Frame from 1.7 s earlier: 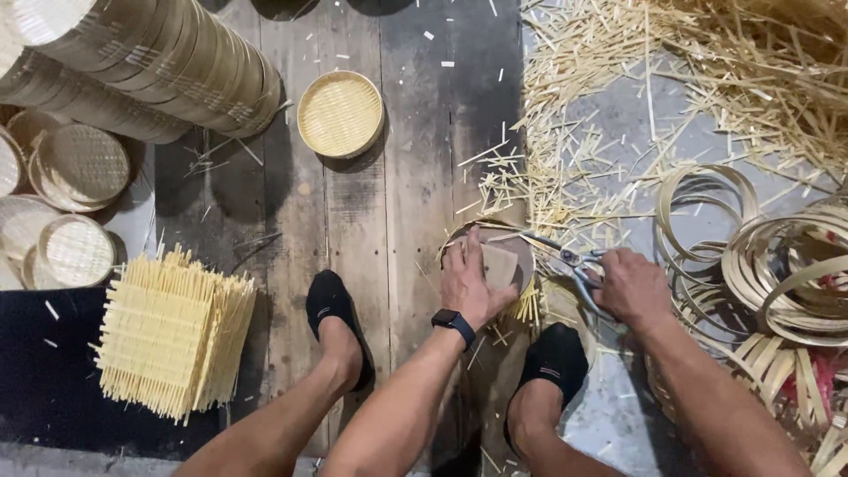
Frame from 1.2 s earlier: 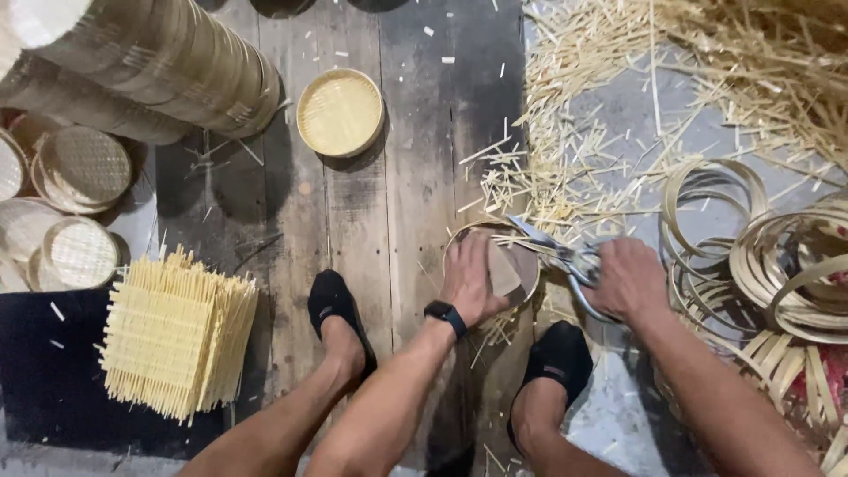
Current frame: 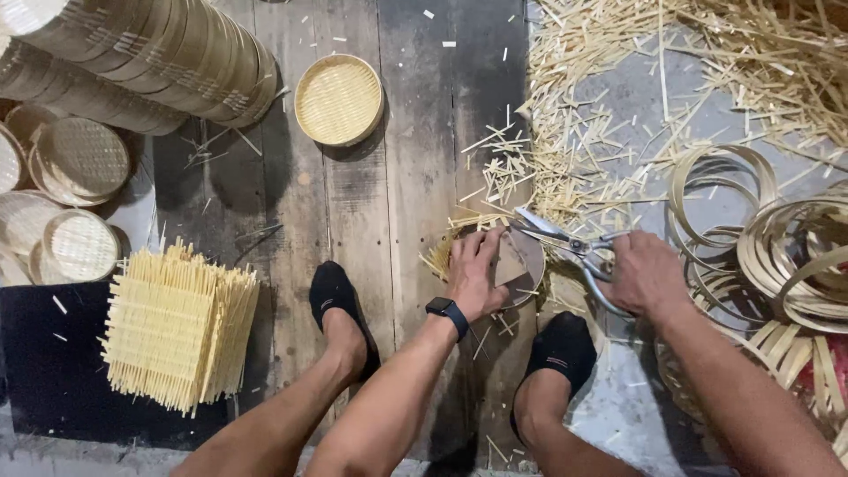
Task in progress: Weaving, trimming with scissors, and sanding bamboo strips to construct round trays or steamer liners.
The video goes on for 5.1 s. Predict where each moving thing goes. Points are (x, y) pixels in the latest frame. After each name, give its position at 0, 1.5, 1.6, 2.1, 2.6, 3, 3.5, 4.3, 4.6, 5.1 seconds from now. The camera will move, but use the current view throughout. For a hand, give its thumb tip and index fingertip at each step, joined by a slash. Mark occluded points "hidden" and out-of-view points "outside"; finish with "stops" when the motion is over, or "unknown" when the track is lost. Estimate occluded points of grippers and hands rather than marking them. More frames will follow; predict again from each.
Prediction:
large metal scissors: (579, 248) (567, 246) (578, 249) (593, 243) (607, 241) stops
round wooden mold with block handle: (501, 265) (491, 261) (489, 260) (496, 261) (496, 279) (500, 273) (500, 283) (491, 278) (510, 274) (520, 270)
round woven bamboo tray: (494, 265) (487, 261) (485, 260) (491, 261) (494, 276) (499, 271) (499, 285) (490, 278) (494, 261) (507, 252)
left hand: (501, 290)/(503, 228) (506, 295)/(489, 225) (513, 294)/(488, 220) (504, 295)/(493, 222) (485, 225)/(483, 221) (504, 227)/(498, 223) (463, 270)/(459, 268) (458, 287)/(458, 277) (486, 277)/(485, 253) (491, 257)/(490, 242)
right hand: (589, 273)/(622, 249) (590, 265)/(610, 251) (595, 265)/(616, 252) (596, 269)/(623, 262) (563, 272)/(582, 263) (534, 262)/(539, 266) (541, 293)/(539, 295) (530, 305)/(528, 312) (500, 301)/(539, 257) (505, 298)/(538, 264)

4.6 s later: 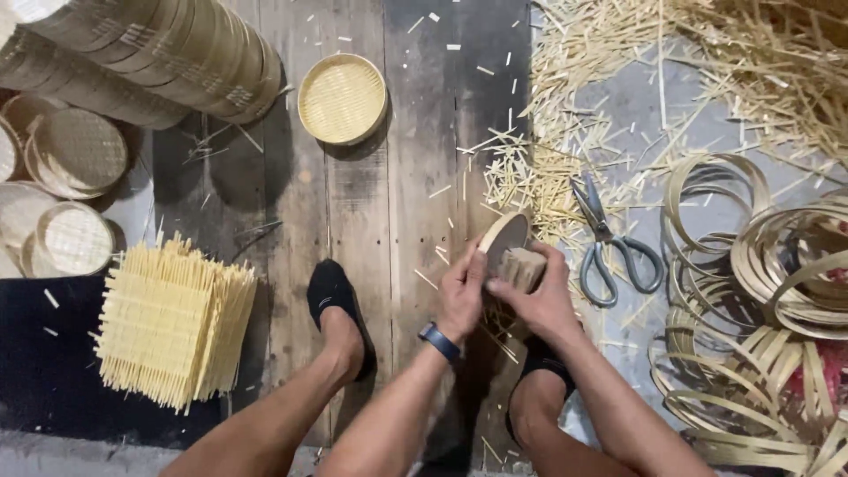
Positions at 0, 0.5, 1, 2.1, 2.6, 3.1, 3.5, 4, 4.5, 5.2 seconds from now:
round wooden mold with block handle: (513, 257) (523, 253) (594, 249) (557, 283) (496, 264) (453, 251) stops
round woven bamboo tray: (498, 244) (511, 235) (452, 259) (337, 96) (347, 90) stops
woven bamboo mat: (154, 323) (154, 323) (154, 323) (154, 323) (154, 323) (154, 323) (162, 315) (181, 311) (125, 266) (366, 224)
left hand: (490, 259)/(489, 236) (496, 239)/(494, 226) (419, 218)/(419, 221) (343, 151)/(348, 130) (423, 209)/(425, 212) (270, 267)/(252, 233) (201, 329)/(177, 329) (139, 360)/(131, 361) (29, 301)/(41, 304) (275, 269)/(266, 256)
right hand: (502, 284)/(541, 243) (507, 282)/(540, 250) (607, 279)/(593, 264) (591, 307)/(589, 282) (549, 274)/(531, 256) (506, 272)/(505, 284) (528, 268)/(522, 275) (533, 268)/(525, 274) (545, 262)/(534, 266) (531, 245)/(525, 210)

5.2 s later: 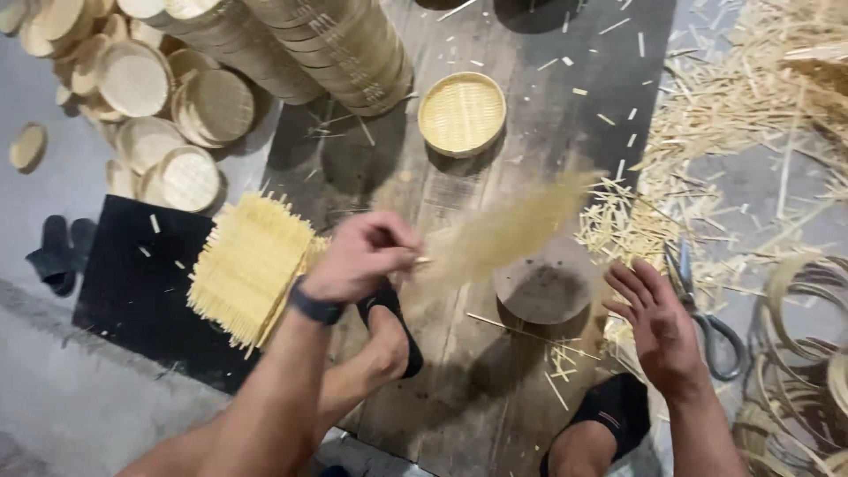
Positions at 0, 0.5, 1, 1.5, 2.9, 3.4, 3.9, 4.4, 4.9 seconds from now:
woven bamboo mat: (501, 236) (541, 269) (551, 278) (556, 277) (566, 274) stops
bamboo strip hoop: hidden hidden hidden hidden outside outside outside (679, 356) (583, 255)
left hand: (407, 254)/(403, 241) (471, 241)/(471, 238) (503, 273)/(496, 261) (506, 266)/(480, 243) (539, 344)/(539, 344) (551, 359)/(553, 355) (679, 376)/(675, 369) (659, 169)/(612, 260) (528, 182)/(541, 225)
right hand: (639, 296)/(633, 262) (600, 297)/(615, 311) (594, 301)/(597, 289) (595, 301)/(603, 290) outside outside outside (639, 272)/(651, 253) (628, 209)/(629, 192)

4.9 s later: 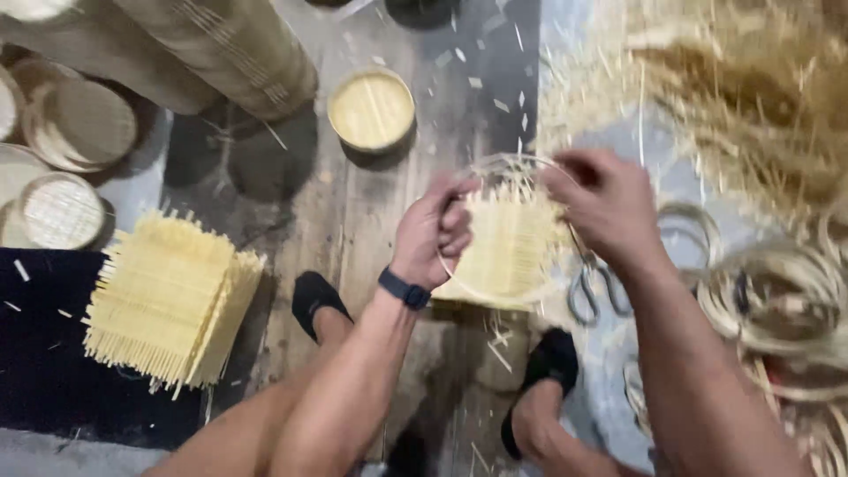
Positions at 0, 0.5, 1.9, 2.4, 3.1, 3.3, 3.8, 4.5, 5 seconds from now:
large metal scissors: (590, 268) (590, 268) (590, 268) (590, 268) (590, 268) (590, 268) (590, 268) (590, 268) (628, 271)
round wooden mold with block handle: hidden hidden hidden hidden hidden hidden hidden (478, 198) (486, 240)
woven bamboo mat: (497, 248) (497, 248) (497, 248) (497, 248) (491, 259) (490, 251) (477, 243) (511, 209) (507, 239)
bamboo strip hoop: (507, 229) (502, 249) (479, 255) (479, 251) (490, 264) (487, 253) (476, 250) hidden hidden
left hand: (448, 167)/(465, 208) (454, 188)/(454, 207) (435, 251)/(428, 242) (433, 253)/(424, 244) (472, 220)/(476, 217) (472, 212)/(475, 213) (466, 201)/(469, 202) (484, 237)/(490, 212) (516, 258)/(488, 209)
right hand: (542, 180)/(539, 166) (561, 195)/(537, 217) (523, 250)/(531, 243) (523, 250)/(530, 243) (480, 304)/(475, 321) (478, 303)/(478, 321) (487, 206)/(486, 208) (667, 290)/(667, 293) (594, 307)/(613, 287)

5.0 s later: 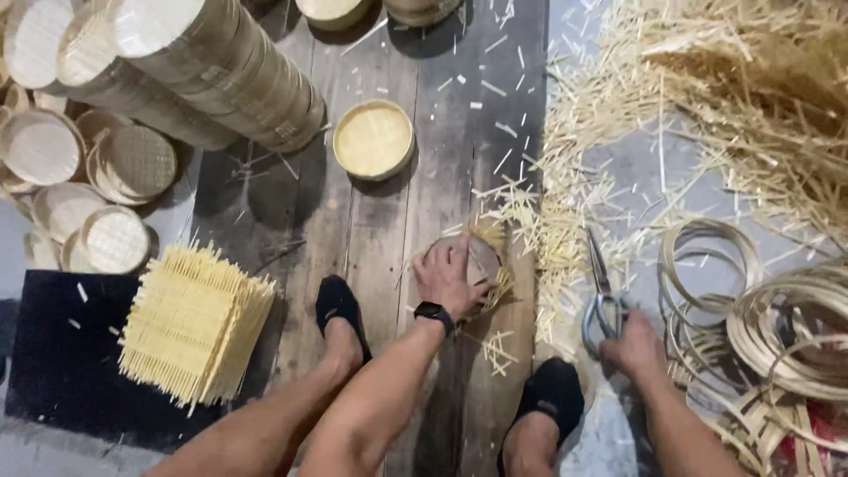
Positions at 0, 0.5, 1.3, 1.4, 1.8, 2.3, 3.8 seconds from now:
large metal scissors: (606, 297) (599, 322) (573, 279) (562, 276) (561, 269) (570, 282) (574, 280)
round wooden mold with block handle: (464, 265) (489, 277) (504, 280) (504, 280) (509, 278) (506, 285) (502, 285)
woven bamboo mat: (473, 265) (494, 280) stops
left hand: (496, 283)/(463, 234) (502, 310)/(509, 260) (498, 311)/(507, 249) (495, 312)/(512, 252) (507, 306)/(512, 246) (496, 309)/(515, 256) (481, 308)/(509, 250)
right hand: (605, 333)/(628, 311) (578, 342)/(602, 340) (586, 304)/(607, 290) (578, 301)/(605, 291) (573, 299)/(600, 282) (590, 301)/(609, 292) (587, 298)/(614, 288)

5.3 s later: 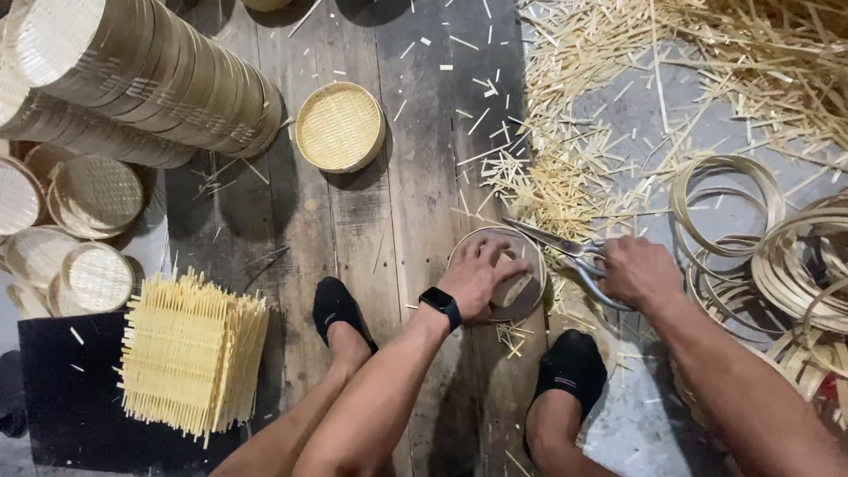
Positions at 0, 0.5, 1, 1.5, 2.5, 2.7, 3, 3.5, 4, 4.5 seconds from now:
large metal scissors: (578, 252) (575, 262) (621, 235) (614, 246) stops
round wooden mold with block handle: (501, 276) (506, 276) (506, 277) (515, 292) (511, 281) (509, 284) (519, 297) (555, 309) (600, 302) (610, 326)
woven bamboo mat: (497, 274) (501, 274) (506, 276) (515, 291) (511, 284) (508, 285) (506, 281) (487, 289) (471, 265) (328, 134)
left hand: (490, 296)/(526, 261) (492, 310)/(525, 258) (492, 234)/(486, 225) (505, 246)/(499, 242) (487, 307)/(492, 304) (478, 300)/(481, 298) (495, 287)/(493, 269) (457, 249)/(462, 255) (485, 317)/(490, 293) (333, 186)/(342, 168)
right hand: (592, 270)/(615, 255) (587, 284)/(616, 268) (602, 279)/(652, 262) (548, 277)/(552, 281) (549, 302)/(546, 308) (552, 299)/(548, 299) (506, 317)/(542, 271) (577, 309)/(574, 279) (630, 307)/(625, 297) (637, 329)/(631, 307)

